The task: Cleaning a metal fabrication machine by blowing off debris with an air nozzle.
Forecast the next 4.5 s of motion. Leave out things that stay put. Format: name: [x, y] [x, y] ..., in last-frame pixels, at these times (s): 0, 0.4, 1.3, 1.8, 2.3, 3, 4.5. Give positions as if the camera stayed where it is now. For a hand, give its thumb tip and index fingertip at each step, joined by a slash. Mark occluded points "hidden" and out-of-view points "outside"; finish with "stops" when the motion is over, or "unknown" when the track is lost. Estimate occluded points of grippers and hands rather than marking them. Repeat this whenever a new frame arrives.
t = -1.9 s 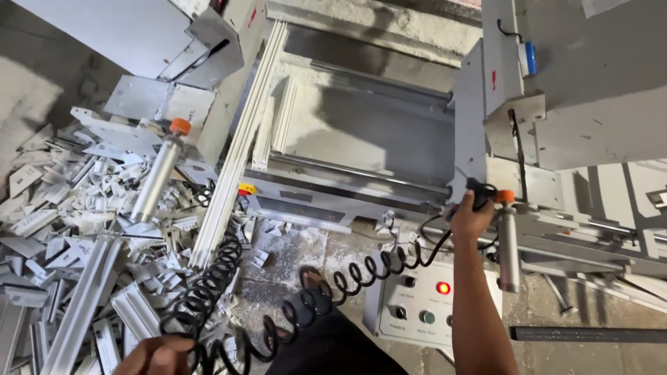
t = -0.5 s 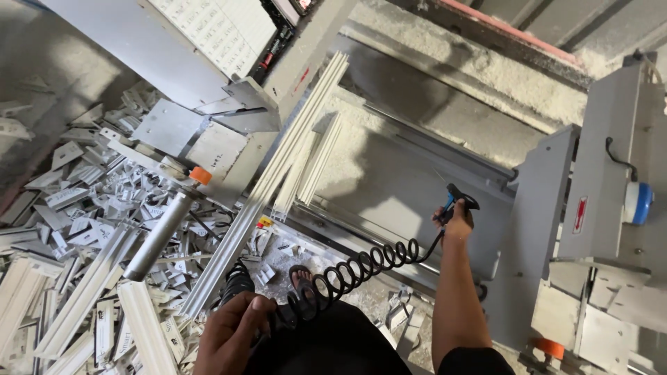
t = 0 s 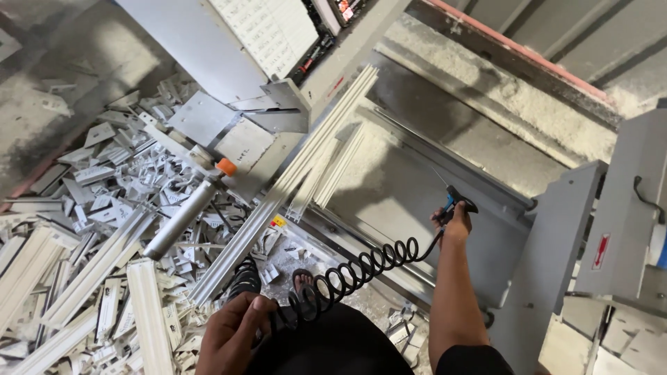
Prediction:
black and blue air blow gun: [453, 203] [445, 196] [478, 222] [242, 373] [284, 332] [280, 366] outside
black coiled air hose: [318, 292] [317, 292] [299, 328] [222, 373] [216, 360] outside outside
long white profile bar: [286, 183] [286, 183] [286, 183] [286, 183] [286, 183] [298, 175] outside
left hand: [258, 299]/[274, 311] [257, 301]/[272, 313] [246, 322]/[217, 322] [223, 330]/[203, 332] [210, 276]/[186, 281] [237, 293]/[236, 289] outside
right hand: [464, 203]/[454, 204] [458, 195]/[444, 195] [468, 243]/[466, 226] outside/[252, 350] [268, 354]/[287, 335] outside/[289, 363] outside

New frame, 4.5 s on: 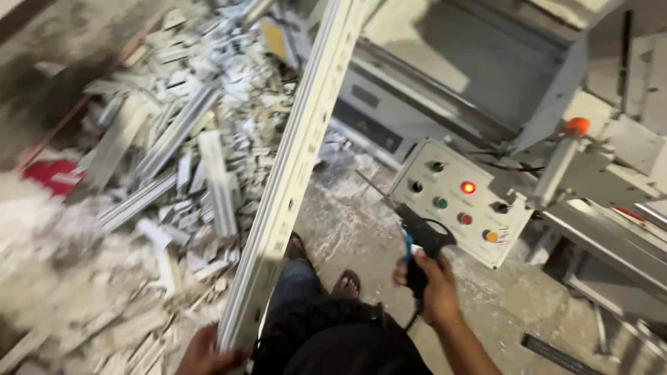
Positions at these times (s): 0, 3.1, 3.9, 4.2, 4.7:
black and blue air blow gun: [421, 242] hidden outside outside outside
black coiled air hose: [318, 316] hidden outside [643, 267] [665, 265]
long white profile bar: [292, 172] outside outside outside outside
left hand: [239, 361]/[242, 334] outside outside outside [450, 315]/[442, 325]

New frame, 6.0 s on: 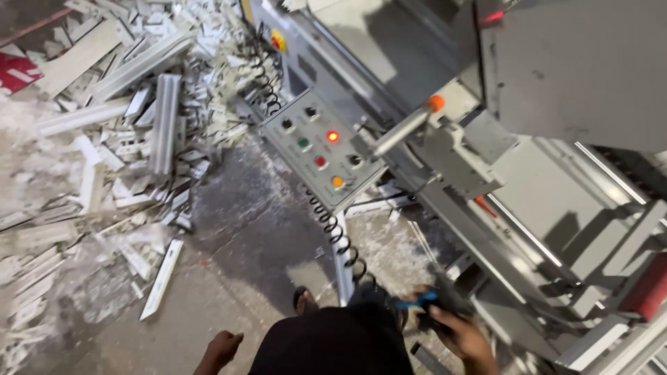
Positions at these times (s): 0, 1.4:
black and blue air blow gun: [440, 300] [301, 94]
black coiled air hose: [336, 234] [237, 70]
left hand: [244, 332]/[235, 349] [262, 52]/[260, 47]
right hand: [437, 307]/[425, 288] [290, 91]/[290, 96]

